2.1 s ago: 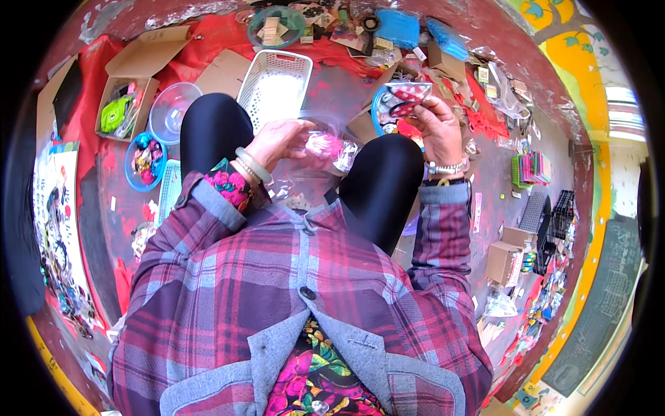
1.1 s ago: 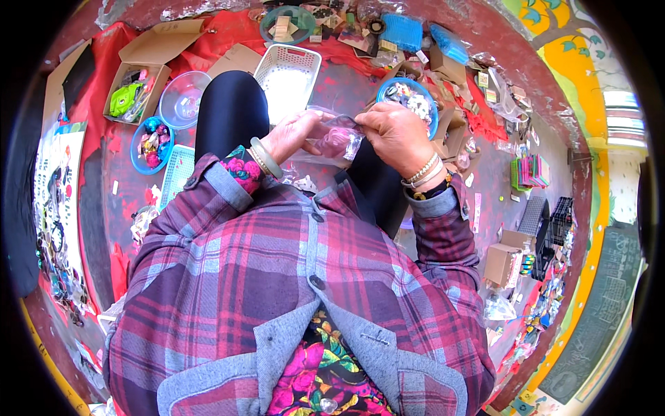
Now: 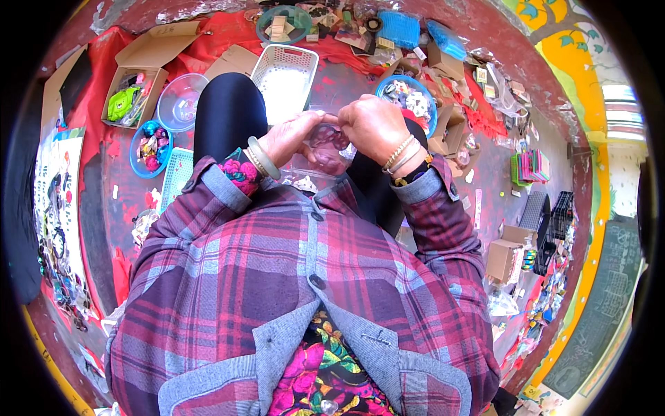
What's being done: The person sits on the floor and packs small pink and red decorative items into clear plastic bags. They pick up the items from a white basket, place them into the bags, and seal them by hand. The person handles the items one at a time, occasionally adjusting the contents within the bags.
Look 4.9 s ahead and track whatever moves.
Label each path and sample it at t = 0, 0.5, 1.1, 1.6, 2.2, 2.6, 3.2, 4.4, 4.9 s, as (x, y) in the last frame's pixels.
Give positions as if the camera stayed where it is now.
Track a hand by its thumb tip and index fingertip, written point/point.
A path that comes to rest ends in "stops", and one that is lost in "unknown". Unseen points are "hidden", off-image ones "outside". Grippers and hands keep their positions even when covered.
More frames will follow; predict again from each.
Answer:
clear plastic bag: (323, 148) (327, 144) (328, 115) (351, 77) (347, 79) (337, 89) (336, 114) (331, 125) (352, 107)
pink fabric scrunchie: (325, 157) (330, 155) (330, 141) (336, 103) (335, 103) (329, 115) (328, 135) (325, 146) (343, 115)
wrapped red polka-dot bow: (327, 136) (334, 134) (325, 100) (356, 66) (353, 64) (341, 70) (347, 100) (344, 113) (380, 97)
left hand: (318, 117)/(337, 122) (329, 124)/(340, 120) (297, 79)/(310, 81) (328, 121)/(334, 108) (330, 115)/(336, 101) (320, 106)/(329, 96) (323, 123)/(333, 114) (317, 107)/(327, 110) (287, 78)/(317, 90)
right hand: (345, 124)/(345, 121) (341, 120)/(343, 116) (337, 129)/(331, 113) (351, 106)/(349, 97) (349, 113)/(350, 91) (358, 105)/(353, 86) (367, 104)/(361, 92) (357, 109)/(350, 100) (391, 95)/(390, 90)

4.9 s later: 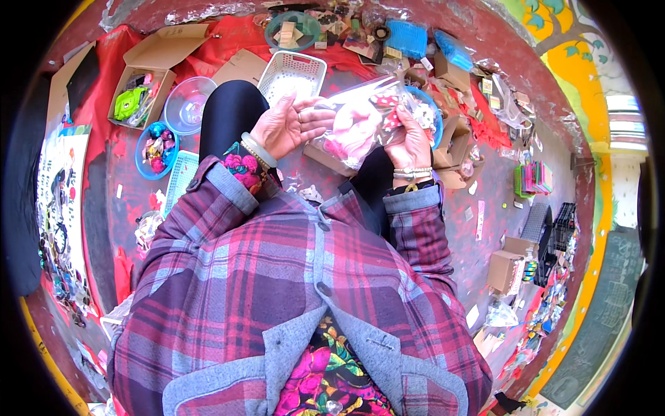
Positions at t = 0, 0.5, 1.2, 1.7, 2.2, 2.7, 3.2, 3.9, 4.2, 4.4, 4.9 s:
clear plastic bag: (361, 120) (363, 108) (360, 123) (333, 100) (350, 127) (354, 144) (349, 141) (351, 141) stops
pink fabric scrunchie: (351, 127) (342, 111) (335, 121) (303, 109) (323, 127) (341, 151) (359, 154) (380, 156) (393, 151) (388, 153) (366, 150)
wrapped red polka-dot bow: (389, 111) (382, 106) (383, 129) (390, 207) (386, 214) stops
left hand: (297, 88)/(326, 101) (330, 112)/(344, 106) (325, 117)/(345, 100) (288, 104)/(309, 89) (309, 126)/(336, 110) (319, 146)/(343, 124) (320, 134)/(346, 127) (319, 128)/(347, 129) (319, 128)/(348, 127) (317, 132)/(349, 126) (318, 145)/(350, 132)
right hand: (398, 108)/(398, 103) (400, 110)/(396, 99) (411, 129)/(406, 120) (407, 199)/(406, 198) (426, 181)/(422, 173) (393, 162)/(367, 138) (393, 164)/(387, 158) (407, 166)/(400, 158) (417, 168)/(405, 167) (422, 171)/(408, 169) (422, 173)/(398, 161)

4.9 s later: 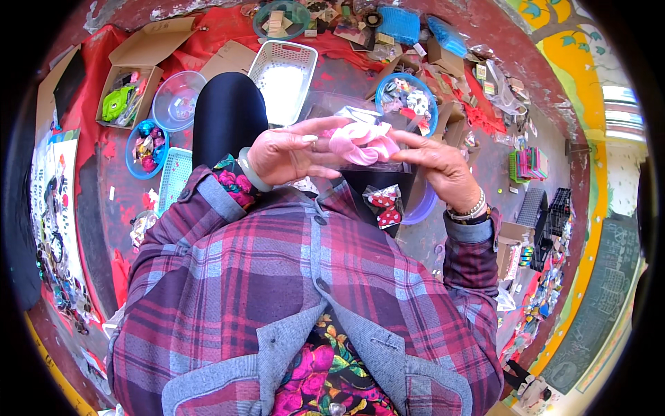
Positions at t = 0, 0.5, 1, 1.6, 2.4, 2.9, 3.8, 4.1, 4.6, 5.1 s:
clear plastic bag: (351, 133) (352, 133) (327, 138) (281, 134) (290, 123) (288, 121) (257, 133) (269, 133) (260, 126) (261, 125)
pink fabric scrunchie: (363, 142) (362, 143) (364, 151) (364, 128) (304, 151) (351, 132) (304, 143) (299, 143) (329, 125) (308, 164)
left hand: (312, 138)/(345, 123) (309, 142)/(343, 116) (302, 146)/(333, 125) (250, 147)/(274, 125) (291, 144)/(309, 127) (269, 130)/(296, 121) (220, 135)/(218, 117) (234, 133)/(230, 108) (286, 148)/(270, 121) (280, 148)/(269, 125)
right hand: (421, 165)/(397, 153) (431, 143)/(418, 123) (391, 154)/(389, 154) (389, 136)/(374, 105) (311, 155)/(307, 142) (368, 126)/(362, 121) (313, 131)/(305, 127) (311, 133)/(303, 129) (339, 113)/(336, 108) (298, 134)/(294, 136)

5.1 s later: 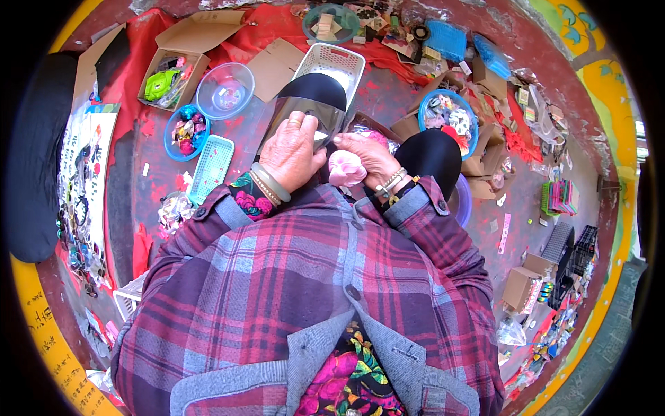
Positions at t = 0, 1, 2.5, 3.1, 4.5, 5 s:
clear plastic bag: (304, 125) (302, 128) (296, 132) (303, 133) (316, 140) (310, 141)
pink fabric scrunchie: (346, 168) (349, 142) (333, 135) (301, 132) (292, 136) (295, 138)
wrapped red polka-dot bow: (414, 221) (414, 221) (414, 221) (414, 221) (420, 202) (373, 160)
left hand: (321, 149)/(312, 125) (331, 150)/(325, 143) (337, 152)/(333, 144) (341, 161)/(337, 157) (338, 160)/(333, 158) (341, 170)/(335, 167)
right hand: (340, 138)/(336, 140) (368, 128)/(361, 123) (350, 133)/(346, 128) (347, 152)/(326, 136) (434, 202)/(437, 205) (392, 153)/(392, 159)

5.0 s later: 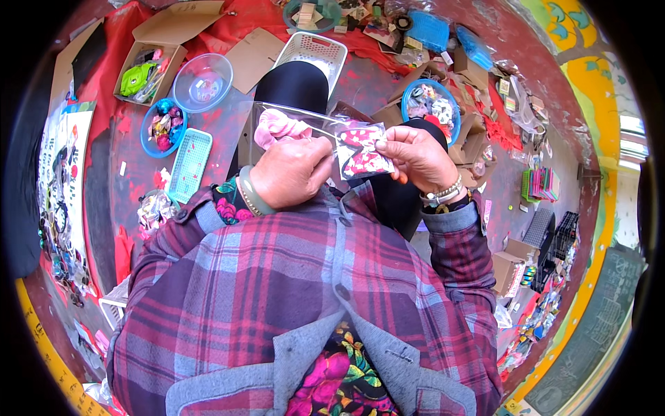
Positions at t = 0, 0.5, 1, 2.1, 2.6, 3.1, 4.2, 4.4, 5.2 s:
clear plastic bag: (296, 131) (298, 131) (296, 131) (304, 131) (305, 151) (304, 92) (369, 112) (373, 106) (367, 111)
pink fabric scrunchie: (281, 129) (276, 128) (273, 128) (289, 141) (289, 160) (290, 115) (356, 130) (356, 126) (351, 130)
wrapped red polka-dot bow: (365, 151) (344, 142) (324, 136) (344, 125) (336, 141) (317, 70) (373, 90) (381, 85) (376, 95)
left hand: (330, 161)/(323, 158) (329, 158)/(325, 154) (325, 155)/(322, 153) (293, 144)/(307, 124) (300, 149)/(320, 130) (288, 96)/(301, 72) (360, 78)/(366, 78) (367, 97)/(373, 98) (360, 102)/(367, 94)
right hand: (382, 143)/(382, 149) (356, 144)/(354, 147) (340, 140)/(340, 137) (366, 125)/(365, 124) (356, 138)/(359, 133) (391, 83)/(385, 62) (404, 87)/(390, 84) (410, 87)/(399, 81) (409, 91)/(397, 89)

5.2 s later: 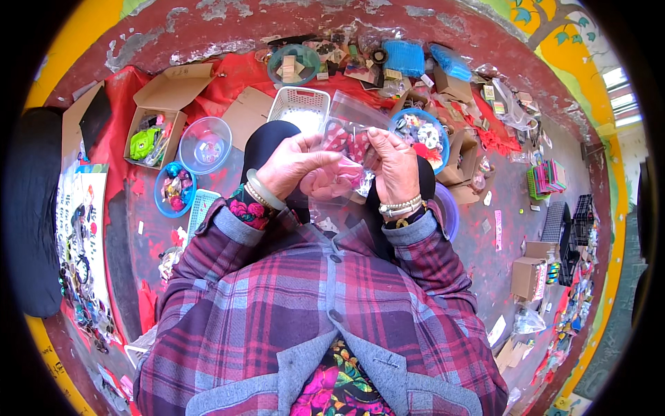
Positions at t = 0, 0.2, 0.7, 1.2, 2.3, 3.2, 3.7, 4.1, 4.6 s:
clear plastic bag: (342, 158) (341, 160) (338, 154) (342, 143) (342, 153) (355, 147) (356, 154) (362, 146) (346, 165)
wrapped red polka-dot bow: (347, 141) (347, 141) (341, 135) (346, 125) (353, 131) hidden hidden hidden (355, 151)
thin adhesive backing strip: hidden hidden hidden hidden hidden hidden hidden (377, 125) (438, 127)
left hand: (334, 151)/(340, 143) (326, 142)/(331, 138) (316, 130)/(323, 135) (322, 144)/(325, 146) (330, 116)/(338, 110) (352, 130)/(366, 115) (354, 139)/(367, 121) (354, 138)/(370, 124) (332, 128)/(349, 119)
right hand: (376, 131)/(366, 131) (376, 131)/(366, 132) (364, 137)/(354, 134) (364, 142)/(355, 140) (363, 146)/(349, 144) (365, 129)/(370, 113) (368, 131)/(375, 119) (383, 123)/(387, 118) (481, 130)/(478, 130)

